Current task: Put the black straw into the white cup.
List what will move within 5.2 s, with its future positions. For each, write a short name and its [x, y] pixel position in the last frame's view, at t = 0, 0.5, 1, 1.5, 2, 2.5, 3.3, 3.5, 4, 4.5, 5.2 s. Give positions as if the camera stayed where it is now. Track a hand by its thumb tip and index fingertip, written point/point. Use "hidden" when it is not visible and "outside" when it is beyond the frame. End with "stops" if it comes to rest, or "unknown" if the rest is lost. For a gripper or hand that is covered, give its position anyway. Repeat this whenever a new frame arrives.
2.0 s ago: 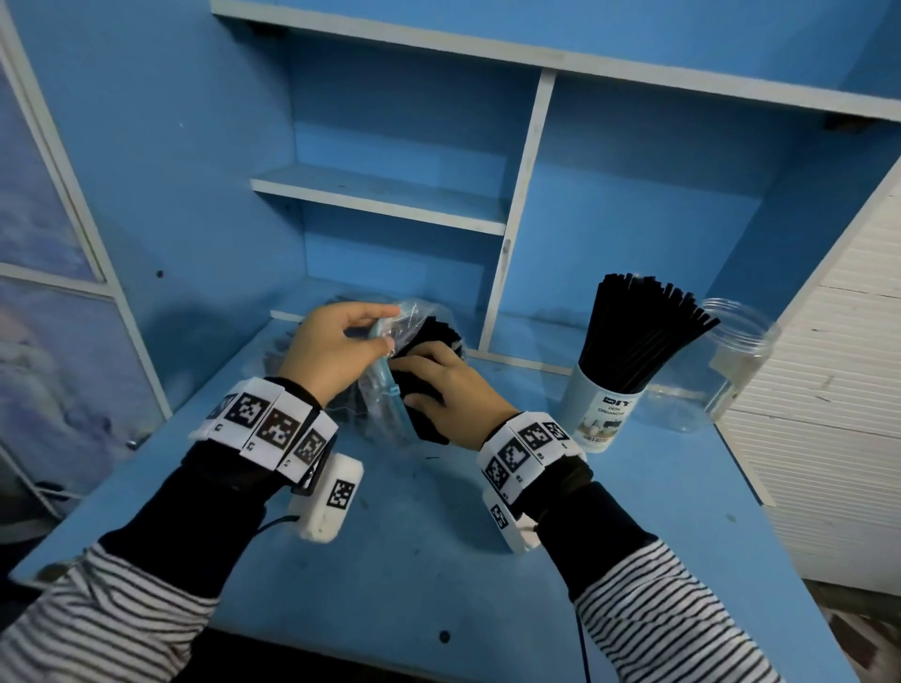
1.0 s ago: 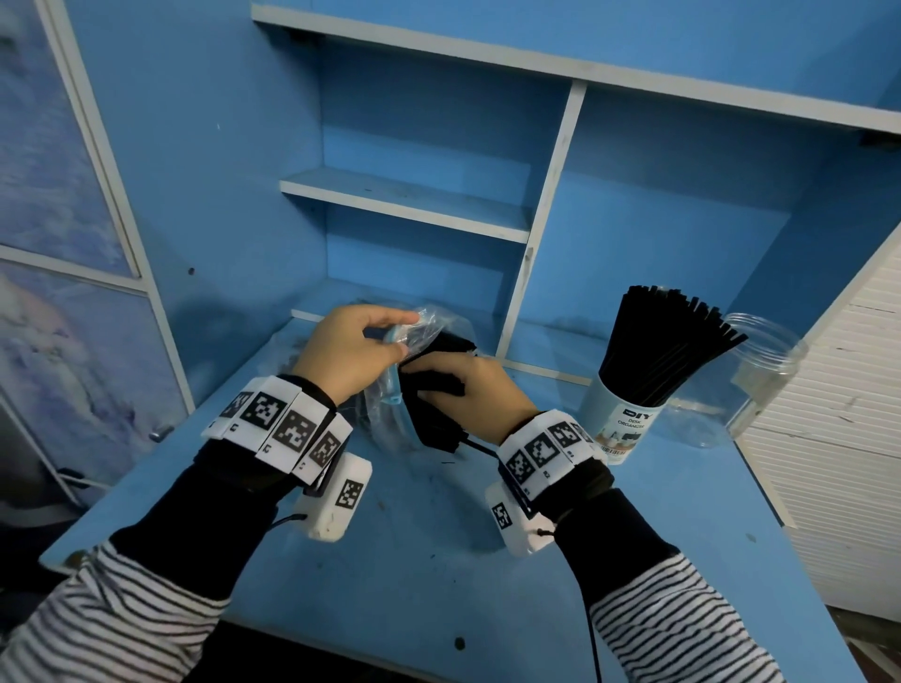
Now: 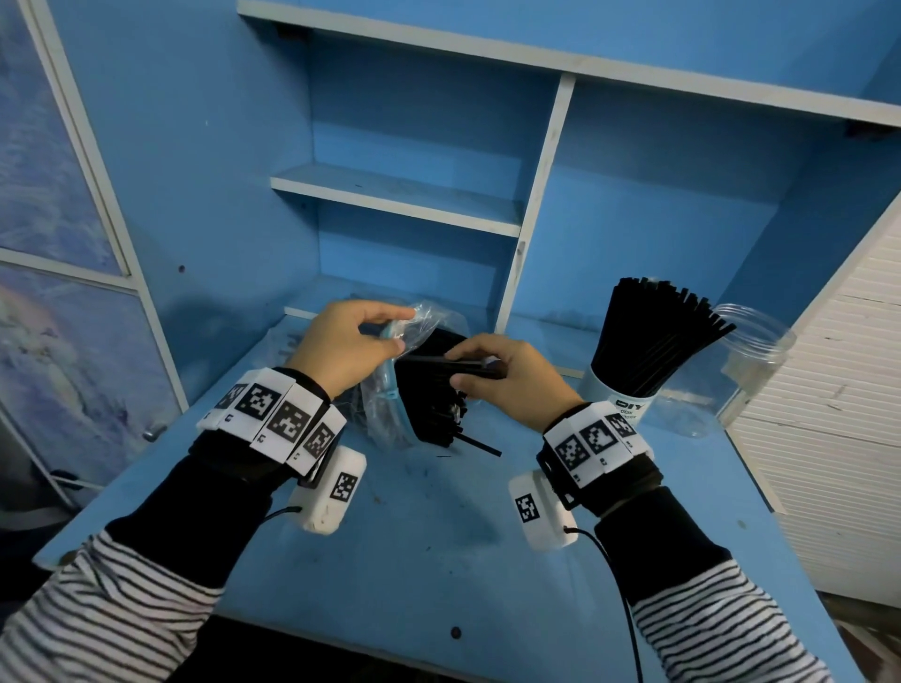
clear plastic bag of black straws: [390, 379] [386, 378] [389, 377] [388, 377] [387, 374] [355, 366] stops
bundle of black straws: [453, 366] [418, 376] [449, 375] [432, 375] [446, 364] [505, 370] [599, 324] [584, 360] [583, 410] [584, 419] [632, 402]
left hand: [403, 341]/[416, 307] [402, 342]/[416, 307] [402, 342]/[416, 307] [401, 339]/[416, 305] [398, 336]/[412, 303] [497, 374]/[496, 315] [639, 338]/[599, 362] [627, 363]/[595, 382] [627, 408]/[614, 429] [623, 434]/[608, 452] [686, 461]/[633, 465]
right hand: [453, 377]/[447, 357] [404, 389]/[391, 368] [448, 388]/[440, 364] [407, 390]/[401, 359] [440, 364]/[427, 347] [530, 371]/[512, 352] [640, 233]/[646, 192] [598, 264]/[584, 273] [584, 322]/[580, 337] [574, 349]/[569, 326] [599, 379]/[596, 359]

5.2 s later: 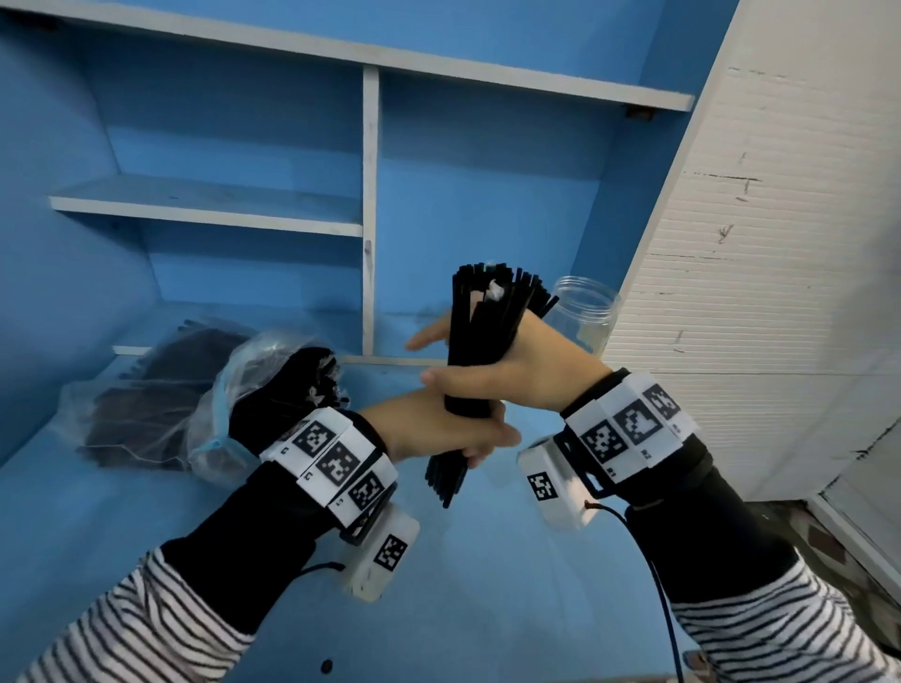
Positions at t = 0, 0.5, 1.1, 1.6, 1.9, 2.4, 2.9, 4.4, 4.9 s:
white printed cup: [476, 402] [480, 396] [481, 397] [481, 398] [481, 398] [480, 398] [482, 395] [468, 402] [449, 403]
bundle of black straws: [470, 387] [543, 248] [523, 270] [505, 304] [503, 301] [494, 313] [498, 316] [493, 330] [472, 324]
left hand: [522, 433]/[477, 448] [497, 385]/[449, 306] [503, 392]/[486, 333] [500, 393]/[490, 334] [500, 392]/[495, 332] [503, 393]/[487, 330] [501, 341]/[445, 266] [507, 289]/[518, 276] [501, 245]/[491, 213]
right hand: [426, 372]/[425, 352] [511, 220]/[516, 237] [500, 244]/[508, 253] [467, 269]/[469, 253] [499, 240]/[527, 173] [498, 261]/[481, 222] [525, 312]/[562, 285] [459, 377]/[477, 359] [434, 370]/[454, 358]

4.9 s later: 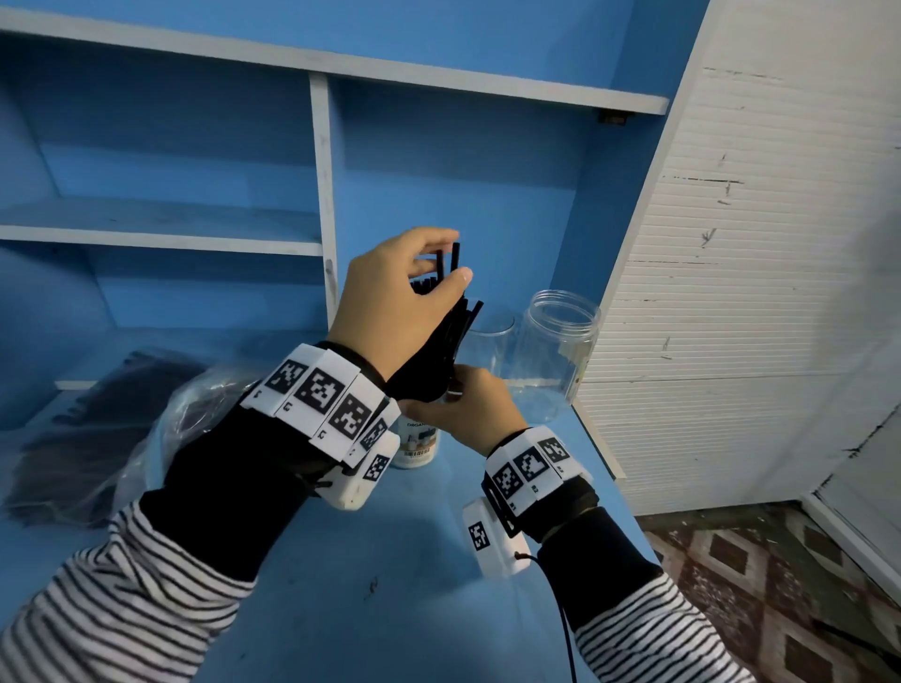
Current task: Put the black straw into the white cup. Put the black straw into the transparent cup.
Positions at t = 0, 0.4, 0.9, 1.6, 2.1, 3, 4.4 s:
white printed cup: [417, 437] [404, 435] [398, 435] [390, 419] [393, 390] [372, 396] [372, 396]
transparent cup: [487, 344] [487, 344] [487, 344] [487, 344] [471, 356] [425, 426] [337, 455]
clear plastic bag of black straws: [127, 439] [127, 439] [127, 439] [127, 439] [127, 439] [152, 487] [95, 493]
bundle of black straws: [436, 352] [423, 353] [417, 356] [393, 338] [396, 316] [387, 315] [387, 315]
left hand: [464, 265]/[453, 230] [442, 276]/[447, 256] [423, 278]/[430, 256] [422, 393]/[381, 353] [423, 367]/[389, 332] [207, 434]/[219, 396] [169, 422]/[198, 379]
right hand: [402, 400]/[425, 383] [390, 400]/[411, 379] [389, 400]/[411, 375] [453, 382]/[498, 364] [459, 361]/[502, 358] [423, 419]/[479, 398] [252, 428]/[233, 416]

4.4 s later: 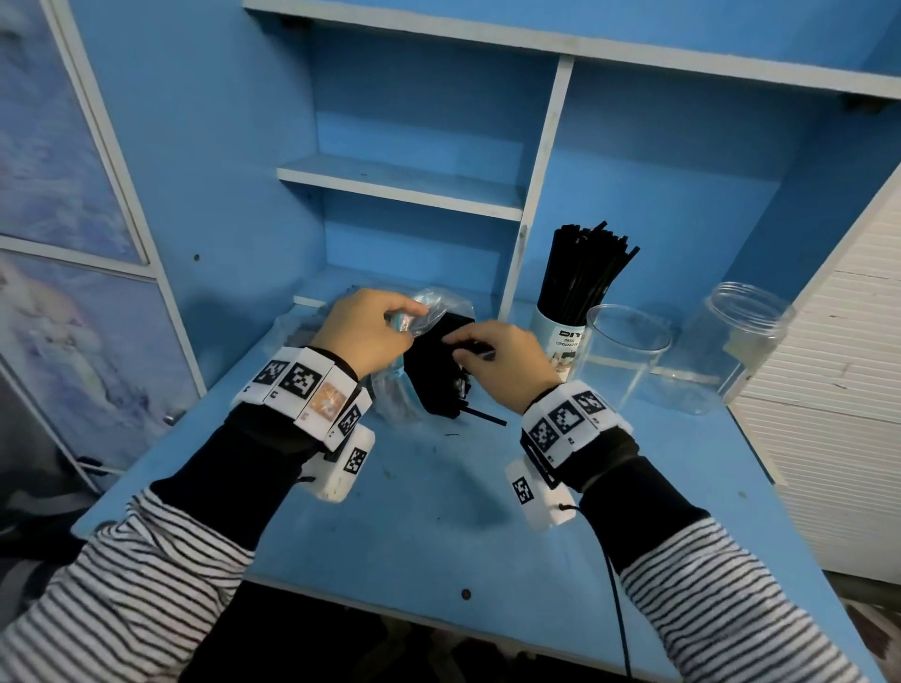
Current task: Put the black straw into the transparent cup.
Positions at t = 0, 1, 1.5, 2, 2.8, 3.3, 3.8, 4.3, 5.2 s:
clear plastic bag of black straws: [391, 362] [370, 362] [366, 351] [357, 349] [360, 352] [349, 347] stops
bundle of black straws: hidden hidden [425, 334] [396, 341] [423, 325] [458, 333] [516, 334] [558, 319] [535, 366]
left hand: [406, 333]/[428, 305] [391, 330]/[412, 293] [377, 319]/[397, 284] [371, 310]/[393, 275] [372, 312]/[392, 278] [403, 321]/[416, 282] [531, 349]/[512, 347] [603, 329]/[577, 353] [577, 380]/[556, 405]
right hand: [460, 351]/[445, 339] [393, 370]/[379, 351] [418, 345]/[404, 322] [377, 354]/[365, 323] [412, 326]/[400, 310] [491, 343]/[478, 327] [557, 339]/[541, 321] [599, 215]/[612, 147] [545, 317]/[540, 286]

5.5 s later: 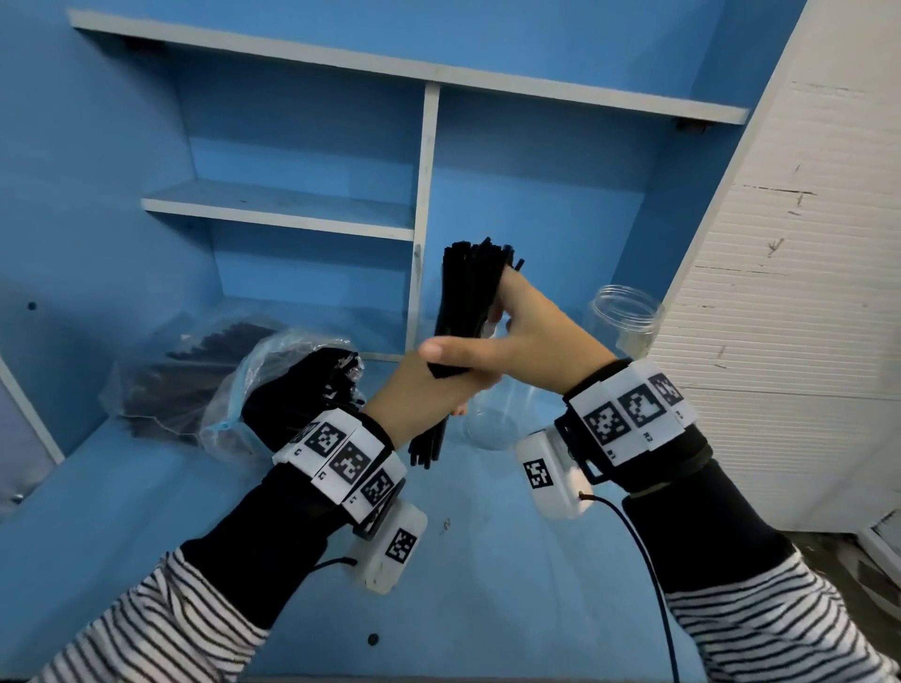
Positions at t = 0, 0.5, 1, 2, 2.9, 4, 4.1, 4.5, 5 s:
transparent cup: [497, 404] [509, 377] [513, 375] [488, 387] stops
clear plastic bag of black straws: [232, 389] [232, 389] [232, 389] [232, 389] [225, 404] [202, 397] [203, 396] [203, 400] [208, 393]
bundle of black straws: [453, 352] [569, 247] [534, 329] [499, 346] stops
bundle of black straws: hidden hidden hidden hidden hidden [326, 367] [330, 366] [336, 360] [371, 369]
left hand: [492, 367]/[483, 380] [542, 354]/[498, 290] [528, 380]/[494, 320] [466, 364]/[460, 322] [260, 364]/[274, 332] [261, 356]/[271, 319] [265, 354]/[277, 318] [266, 361]/[278, 325] [364, 383]/[375, 340]
right hand: [420, 345]/[444, 284] [532, 216]/[542, 230] [515, 308]/[538, 314] [503, 263]/[498, 246] [276, 415]/[267, 374] [322, 378]/[309, 355] [330, 372]/[317, 351] [348, 372]/[339, 350] [394, 383]/[379, 360]

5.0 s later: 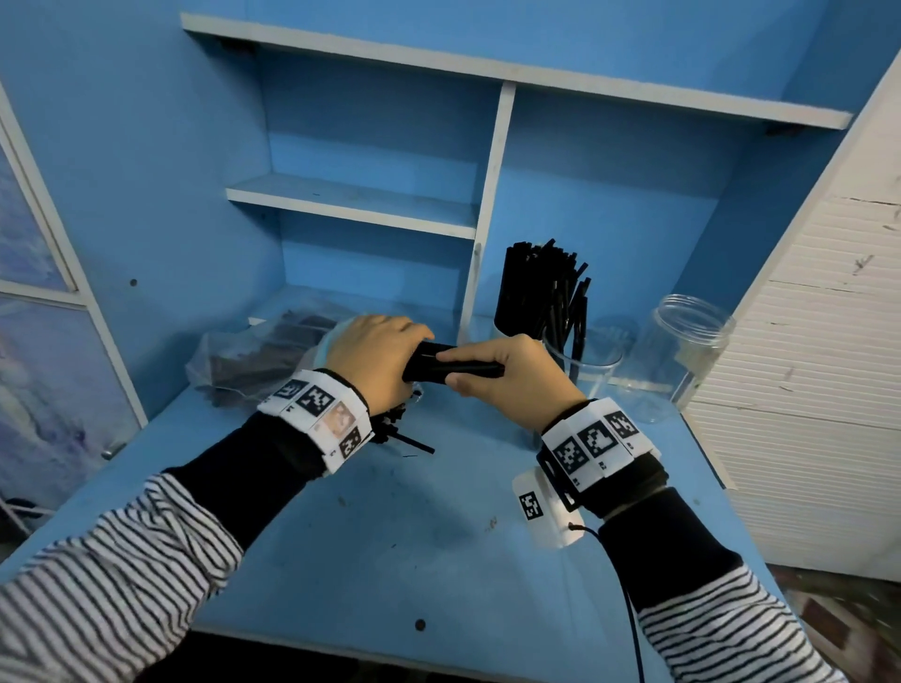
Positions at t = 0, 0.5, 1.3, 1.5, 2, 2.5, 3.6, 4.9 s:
transparent cup: [584, 366] [584, 366] [584, 366] [584, 366] [584, 366] [584, 366] [584, 366] [578, 394]
bundle of black straws: [429, 362] [461, 341] [501, 382] [498, 388] [457, 370] [452, 366] [489, 409] [705, 255]
single black straw: [404, 439] [404, 439] [404, 439] [404, 439] [404, 439] [456, 454] hidden hidden
left hand: [420, 376]/[434, 334] [473, 350]/[458, 360] [539, 382]/[527, 397] [541, 381]/[531, 390] [492, 342]/[496, 364] [487, 337]/[501, 350] [529, 406]/[523, 422] [597, 391]/[552, 323]
right hand: [453, 378]/[439, 354] [486, 338]/[483, 291] [508, 288]/[494, 268] [497, 304]/[479, 290] [523, 374]/[523, 382] [501, 472]/[496, 460] [483, 316]/[468, 307] [686, 208]/[709, 232]

